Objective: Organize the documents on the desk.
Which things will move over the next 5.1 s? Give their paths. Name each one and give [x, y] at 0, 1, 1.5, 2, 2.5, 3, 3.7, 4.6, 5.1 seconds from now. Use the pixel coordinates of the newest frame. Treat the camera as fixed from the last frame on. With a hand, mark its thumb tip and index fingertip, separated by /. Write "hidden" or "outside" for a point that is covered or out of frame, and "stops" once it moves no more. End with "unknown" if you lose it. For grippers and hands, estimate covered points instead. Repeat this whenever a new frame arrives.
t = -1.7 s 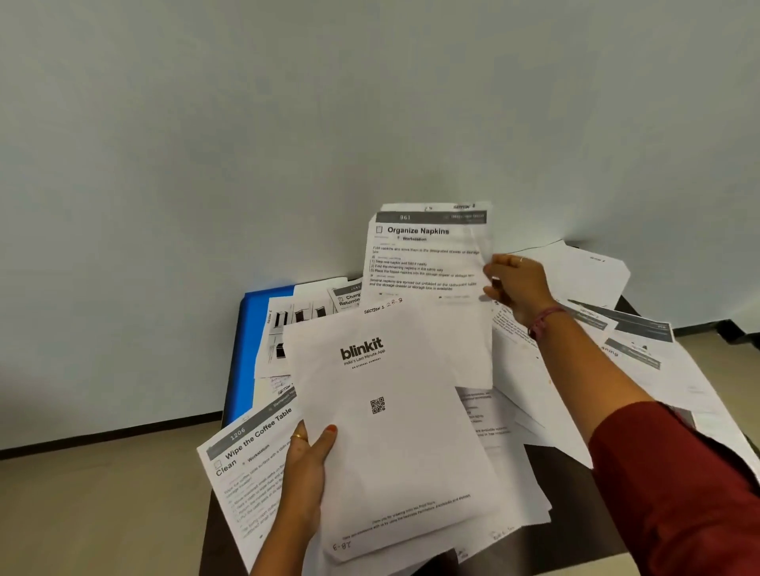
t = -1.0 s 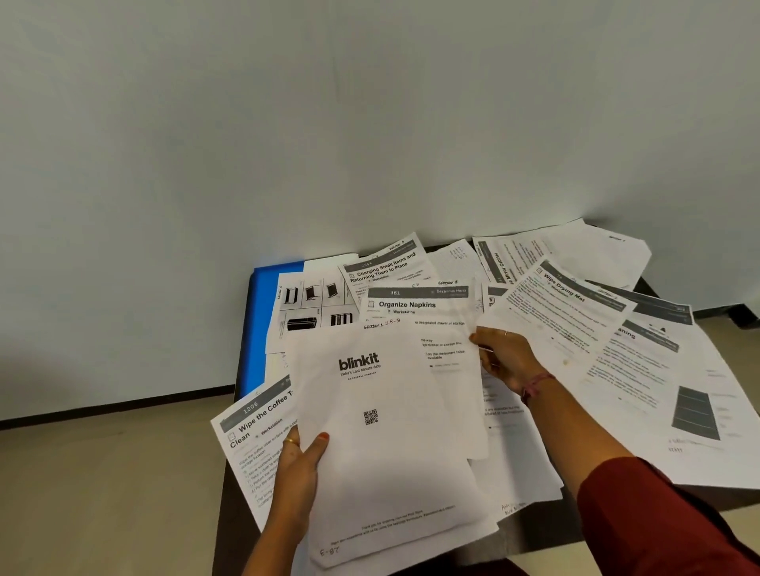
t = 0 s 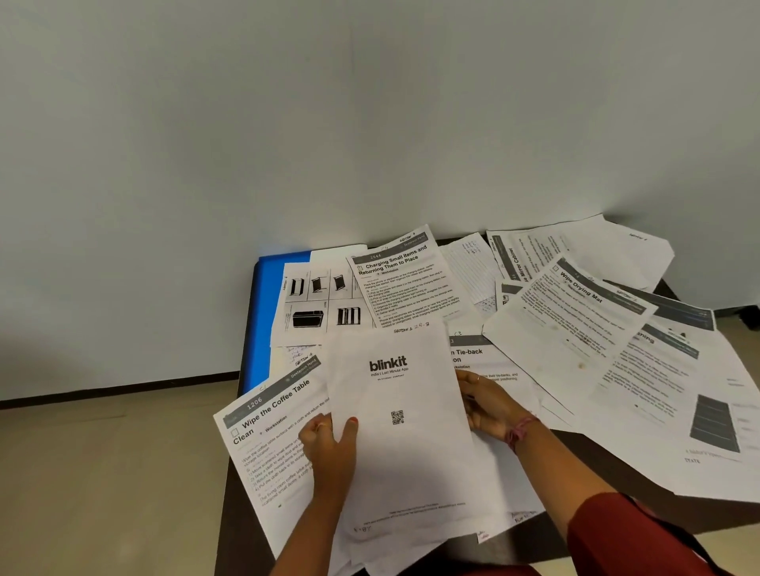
paper stack with blinkit cover: [404, 435] [402, 391] [403, 381] [402, 380] [404, 367] [479, 348] [501, 434] [537, 459] [496, 439]
sheet with product pictures: [327, 302] [327, 302] [327, 302] [312, 291] [284, 233] [377, 251] [425, 398] [454, 425] hidden
left hand: [354, 423]/[338, 417] [312, 363]/[301, 358] [297, 326]/[272, 335] [278, 322]/[265, 323] [224, 226]/[227, 224] [308, 189]/[312, 184] [411, 341]/[402, 336] [407, 366]/[410, 365] [410, 369]/[410, 363]
right hand: [448, 389]/[436, 377] [432, 361]/[427, 352] [430, 352]/[427, 347] [430, 350]/[425, 346] [433, 339]/[429, 332] [519, 324]/[509, 309] [530, 398]/[519, 390] [567, 422]/[555, 411] [526, 401]/[514, 390]

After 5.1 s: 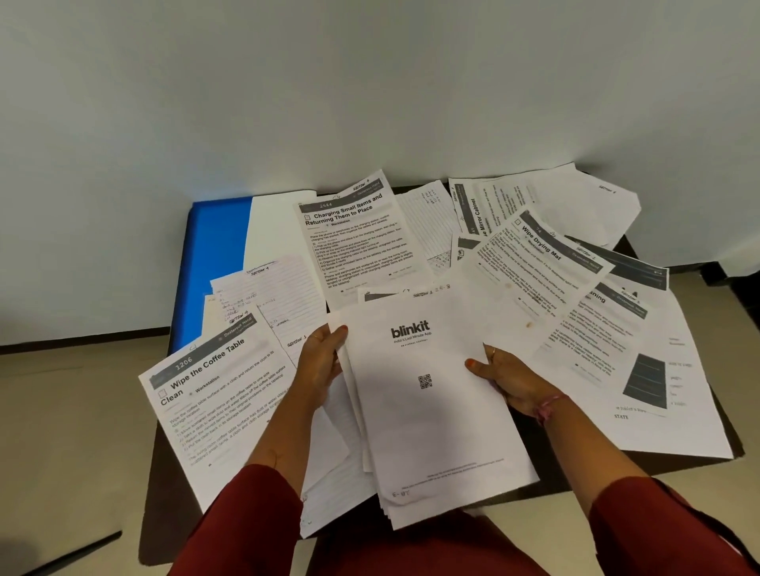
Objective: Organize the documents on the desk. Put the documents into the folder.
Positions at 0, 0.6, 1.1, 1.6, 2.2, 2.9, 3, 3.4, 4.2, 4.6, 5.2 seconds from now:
paper stack with blinkit cover: [432, 399] [408, 379] [384, 315] [359, 215] [356, 250] [349, 239] [335, 225] [303, 238] [196, 280] [190, 284] [204, 276]
Wipe the Coffee Table sheet: [232, 410] [232, 410] [232, 410] [232, 410] [232, 410] [232, 410] [232, 410] [232, 410] [239, 424] [265, 408] [328, 351]
blank lined sheet: hidden hidden hidden hidden hidden hidden hidden [317, 411] [320, 492] [321, 488] [360, 471]
left hand: [348, 329]/[350, 323] [337, 307]/[330, 287] [330, 274]/[333, 268] [320, 242]/[300, 231] [316, 282]/[306, 271] [305, 287]/[295, 271] [296, 276]/[290, 262] [246, 300]/[254, 297] [164, 351]/[171, 351] [166, 358]/[173, 353] [178, 347]/[182, 346]
right hand: [467, 362]/[458, 350] [442, 337]/[453, 320] [429, 293]/[424, 280] [412, 224]/[409, 209] [396, 261]/[402, 244] [398, 267]/[392, 252] [391, 255]/[386, 245] [359, 271]/[351, 261] [279, 387]/[332, 320] [307, 358]/[334, 339] [392, 335]/[391, 324]

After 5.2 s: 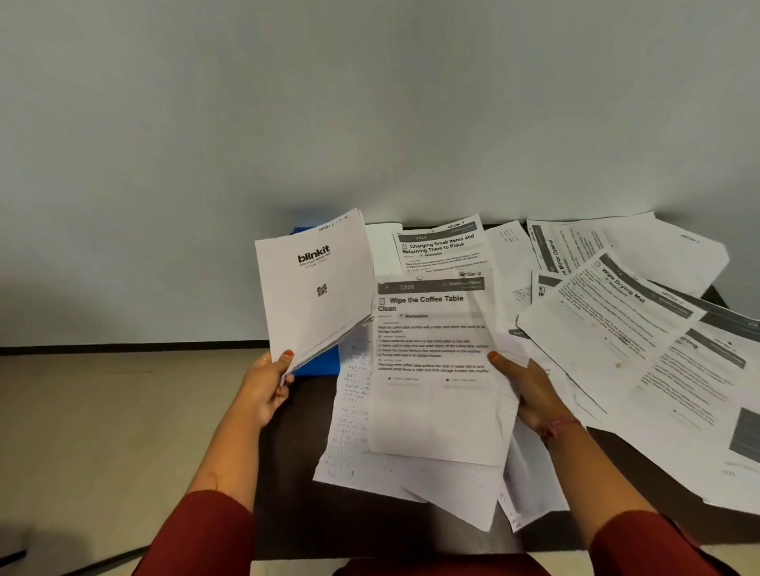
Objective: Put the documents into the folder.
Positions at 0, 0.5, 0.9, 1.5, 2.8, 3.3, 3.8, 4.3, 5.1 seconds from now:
paper stack with blinkit cover: [321, 289] [359, 286] [364, 248] [345, 241] [321, 293] stops
Wipe the Coffee Table sheet: [433, 366] [471, 379] [471, 364] [467, 357] [512, 402] [492, 407] [444, 414] [415, 395] [398, 408]
handwritten lined sheet: [353, 416] [353, 416] [353, 416] [353, 416] [395, 417] [391, 428] [346, 420] [304, 352] [330, 352]
blank lined sheet: [463, 487] [476, 492] [476, 486] [472, 484] [516, 524] [496, 529] [450, 536] [417, 513] [401, 522]
left hand: [291, 351]/[291, 351] [309, 339]/[311, 341] [312, 314]/[313, 318] [297, 315]/[292, 320] [394, 410]/[347, 379] [367, 399]/[369, 400] [307, 371]/[313, 366] [257, 302]/[262, 292] [267, 325]/[276, 321]
right hand: [487, 359]/[482, 349] [526, 378]/[536, 382] [523, 379]/[530, 382] [519, 378]/[528, 380] [564, 402]/[566, 399] [546, 400]/[551, 396] [500, 399]/[502, 395] [465, 389]/[463, 380] [429, 380]/[436, 364]

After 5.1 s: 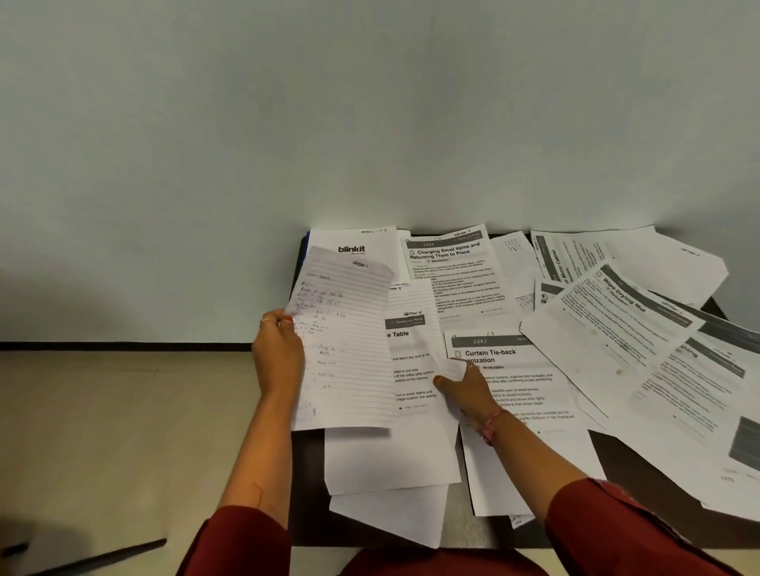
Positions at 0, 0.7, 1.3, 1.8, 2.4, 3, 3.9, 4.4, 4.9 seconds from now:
Wipe the Coffee Table sheet: [404, 401] [405, 316] [341, 337] [341, 339] stops
handwritten lined sheet: [342, 341] [389, 407] [390, 414] [391, 416] [379, 412] stops
blank lined sheet: [404, 511] [432, 481] [459, 405] [464, 392] [465, 393] [456, 389] stops
left hand: [282, 317]/[290, 314] [343, 386]/[346, 386] [339, 397]/[340, 400] [341, 398]/[344, 404] [365, 404]/[333, 386] [441, 446]/[418, 393] [430, 430]/[405, 386] [447, 418]/[417, 371] [518, 415]/[482, 376]
right hand: [434, 379]/[441, 364] [461, 370]/[455, 371] [485, 332]/[480, 325] [497, 352]/[498, 335] [479, 396]/[506, 369] [479, 396]/[503, 373] [489, 382]/[485, 389] [514, 378]/[519, 372] [592, 393]/[604, 377]

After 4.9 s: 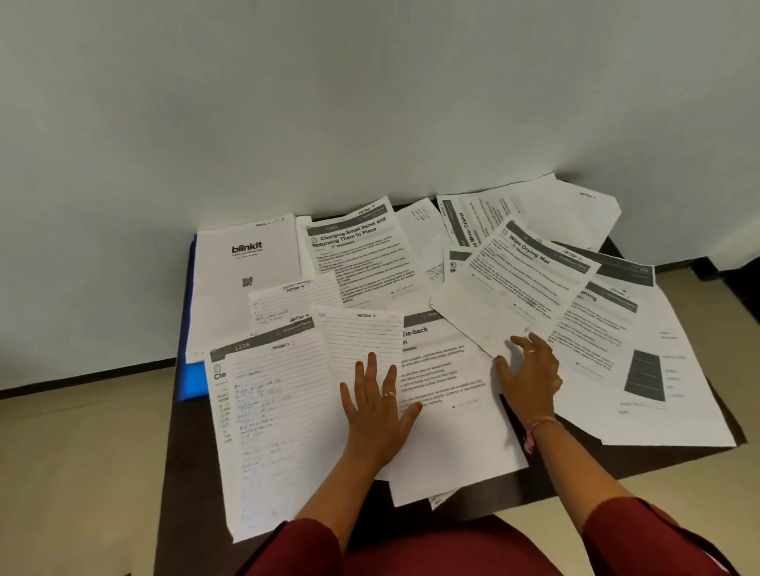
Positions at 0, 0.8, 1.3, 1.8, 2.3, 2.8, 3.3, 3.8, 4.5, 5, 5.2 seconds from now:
Wipe Drying Mat sheet: [513, 291] [518, 292] [528, 282] [555, 345] [576, 380] [582, 376] [557, 375] [522, 363] [511, 350] [508, 349] [491, 363]
left hand: [422, 401]/[392, 363] [485, 382]/[448, 349] [483, 379]/[449, 352] [458, 328]/[463, 328] [519, 320]/[530, 343] [526, 341]/[530, 333] [501, 344]/[504, 339] [467, 337]/[470, 332] [458, 327]/[462, 324] [444, 331]/[445, 329] [426, 343]/[428, 337]
right hand: [500, 359]/[510, 340] [552, 303]/[578, 293] [573, 299]/[575, 292] [617, 336]/[611, 323] [624, 355]/[614, 344] [647, 337]/[647, 329] [618, 331]/[611, 322] [568, 322]/[561, 304] [561, 268]/[552, 266] [544, 275]/[536, 286] [524, 291]/[518, 299]

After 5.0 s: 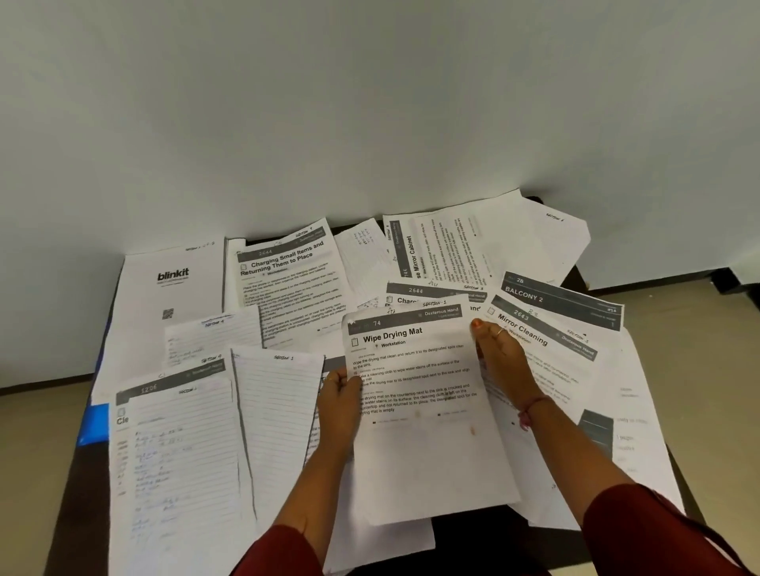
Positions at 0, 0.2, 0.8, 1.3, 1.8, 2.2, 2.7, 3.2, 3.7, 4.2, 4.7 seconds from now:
Wipe Drying Mat sheet: [425, 410] [405, 425] [312, 474] [269, 500] [268, 510] [277, 504] [332, 471] [410, 455] [424, 442] [436, 435] [450, 404]
Curtain Tie-back Organization sheet: [356, 523] [356, 523] [356, 523] [285, 495] [294, 487] [312, 481] [374, 460] [454, 421] hidden hidden hidden
left hand: [359, 382]/[362, 380] [336, 396]/[340, 389] [239, 450]/[242, 444] [196, 470]/[201, 464] [200, 473]/[206, 467] [209, 468]/[214, 460] [263, 438]/[267, 429] [328, 414]/[336, 409] [353, 405]/[358, 397] [365, 393]/[366, 384] [379, 350]/[375, 343]
right hand: [474, 324]/[464, 336] [451, 341]/[444, 350] [355, 381]/[349, 383] [337, 415]/[334, 396] [333, 446]/[363, 419] [350, 430]/[406, 396] [438, 388]/[432, 393] [474, 398]/[459, 396] [479, 377]/[460, 387] [477, 378]/[484, 355] [495, 345]/[492, 331]

